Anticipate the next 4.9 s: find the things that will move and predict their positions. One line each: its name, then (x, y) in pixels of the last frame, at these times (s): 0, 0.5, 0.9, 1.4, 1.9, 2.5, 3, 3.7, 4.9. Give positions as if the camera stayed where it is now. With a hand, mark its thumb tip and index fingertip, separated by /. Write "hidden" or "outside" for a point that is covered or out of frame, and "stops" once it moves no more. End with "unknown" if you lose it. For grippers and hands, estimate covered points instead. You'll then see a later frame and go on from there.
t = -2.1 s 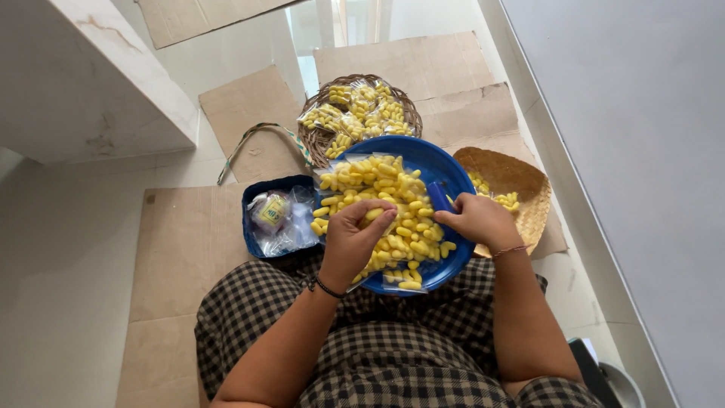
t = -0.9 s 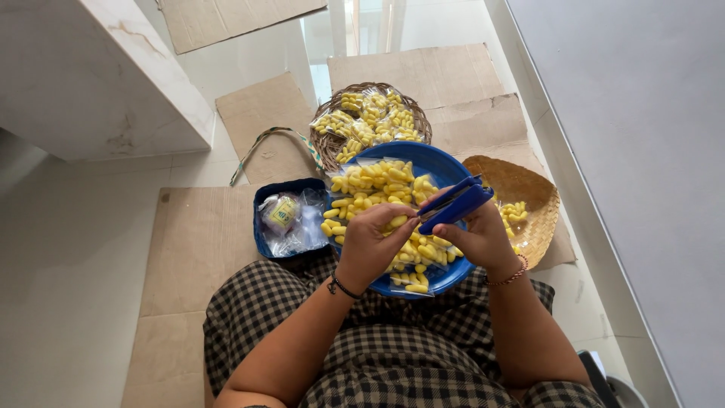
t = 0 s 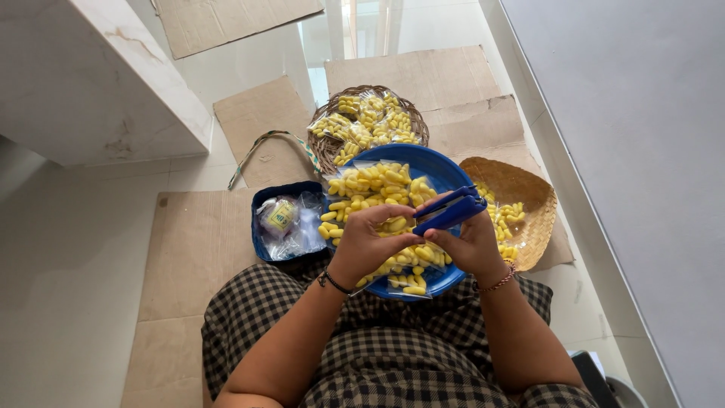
blue stapler: (451, 211) (453, 206) (455, 207) (446, 207) (445, 206) (436, 204) (446, 180) (436, 184) (438, 176)
small clear bag of yellow snacks: (395, 227) (399, 223) (395, 220) (394, 223) (393, 226) (387, 227) (374, 222) (376, 222) (389, 229)
left hand: (423, 240)/(417, 210) (424, 229)/(419, 202) (406, 213)/(409, 204) (408, 219)/(411, 209) (417, 236)/(412, 206) (414, 235)/(408, 209) (378, 209)/(378, 203) (379, 211)/(377, 202) (398, 235)/(387, 219)
right hand: (421, 235)/(425, 208) (425, 226)/(434, 204) (428, 228)/(436, 201) (416, 232)/(421, 200) (418, 229)/(422, 201) (409, 229)/(414, 202) (440, 192)/(455, 170) (437, 194)/(449, 176) (390, 238)/(399, 224)

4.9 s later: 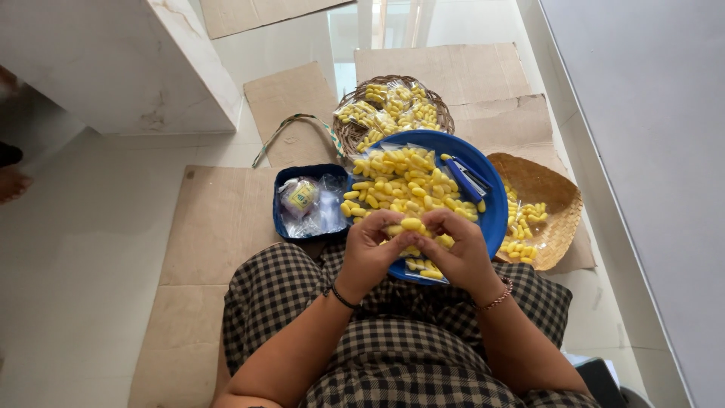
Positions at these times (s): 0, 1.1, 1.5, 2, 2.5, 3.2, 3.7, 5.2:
small clear bag of yellow snacks: (410, 229) (428, 219) (418, 220) (499, 191) (522, 226) hidden hidden hidden
small clear bag of yellow snacks: hidden hidden hidden hidden hidden hidden (449, 205) (401, 233)
left hand: (420, 236)/(409, 219) (422, 232)/(408, 207) (418, 228)/(413, 211) (388, 220)/(380, 193) (352, 204)/(352, 188) (358, 208)/(360, 196) (360, 212)/(362, 200) (414, 231)/(411, 219)
right hand: (410, 238)/(421, 224) (429, 230)/(443, 218) (421, 239)/(437, 216) (495, 202)/(518, 193) (533, 192)/(549, 178) (462, 210)/(442, 206) (455, 205)/(441, 205) (413, 241)/(416, 240)

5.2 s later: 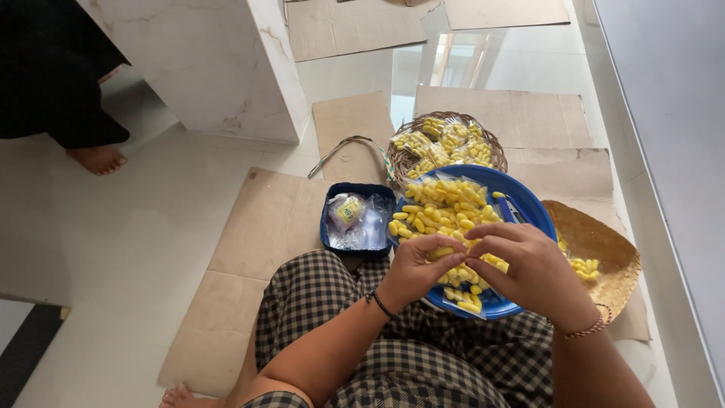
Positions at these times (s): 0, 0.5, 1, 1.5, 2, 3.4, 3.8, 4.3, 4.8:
blue stapler: (511, 212) (511, 212) (511, 212) (511, 212) (521, 213) (539, 241) (541, 239) (540, 242) (539, 246)
small clear bag of yellow snacks: (455, 254) (464, 254) (469, 255) (446, 257) (450, 254) (467, 238) stops
left hand: (468, 253)/(467, 242) (472, 244)/(472, 238) (471, 243)/(473, 238) (469, 259)/(465, 246) (475, 253)/(471, 240) (485, 242)/(491, 232) (485, 244)/(496, 229) (496, 260)/(499, 223) (483, 240)/(486, 228)
right hand: (467, 263)/(469, 262) (474, 253)/(476, 246) (479, 250)/(479, 243) (505, 228)/(509, 223) (515, 231)/(541, 224) (501, 260)/(512, 233) (508, 258)/(514, 234) stops

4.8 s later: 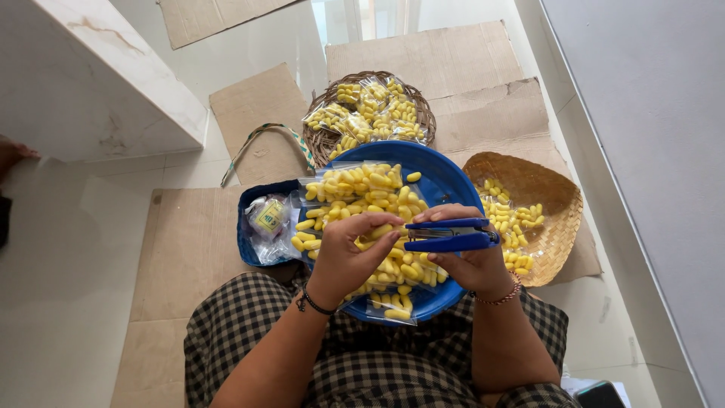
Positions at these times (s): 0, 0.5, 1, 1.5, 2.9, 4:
left hand: (400, 234)/(401, 219) (402, 234)/(406, 222) (416, 258)/(409, 227) (416, 255)/(411, 228) (398, 232)/(405, 219) (415, 254)/(409, 220)

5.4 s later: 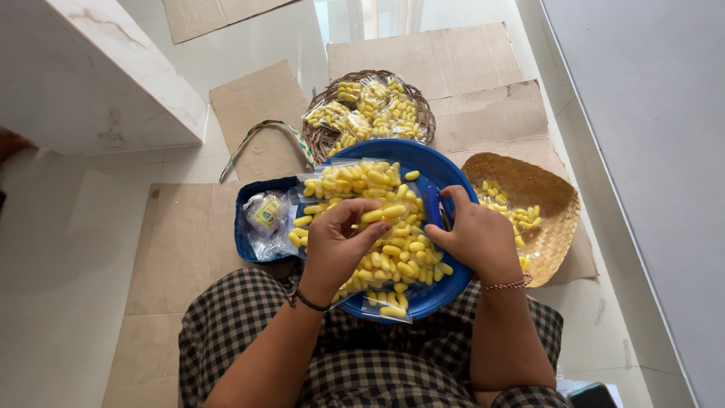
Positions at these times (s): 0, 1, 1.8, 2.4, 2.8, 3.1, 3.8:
small clear bag of yellow snacks: (384, 215) (397, 222) (395, 221) (387, 212) (394, 224) (389, 214) (517, 172)
left hand: (389, 225)/(378, 202) (405, 233)/(388, 215) (406, 233)/(393, 201) (397, 227)/(385, 190) (402, 236)/(392, 212) (396, 229)/(372, 187) (330, 210)/(303, 168)
right hand: (428, 227)/(447, 196) (395, 241)/(401, 222) (402, 235)/(409, 220) (390, 239)/(402, 214) (401, 239)/(404, 224) (399, 228)/(407, 218) (522, 180)/(536, 166)

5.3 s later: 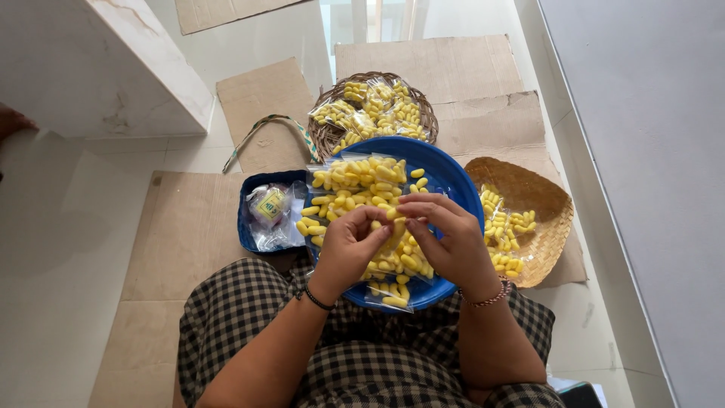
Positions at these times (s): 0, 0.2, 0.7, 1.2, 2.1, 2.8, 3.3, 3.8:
blue stapler: hidden hidden hidden hidden hidden (448, 205) (436, 215) (458, 181)
small clear bag of yellow snacks: (391, 223) (390, 227) (390, 228) (391, 232) (394, 236) (373, 221) stops
left hand: (393, 229)/(395, 215) (389, 227)/(393, 218) (394, 228)/(394, 210) (408, 233)/(404, 219) (410, 231)/(406, 219) (382, 215)/(377, 203) (385, 216)/(379, 204) (386, 218)/(382, 207)
right hand: (406, 219)/(396, 211) (415, 213)/(404, 201) (407, 222)/(403, 219) (410, 227)/(407, 228) (409, 222)/(409, 224) (434, 219)/(456, 193) (440, 212)/(443, 194) (470, 175)/(456, 157)

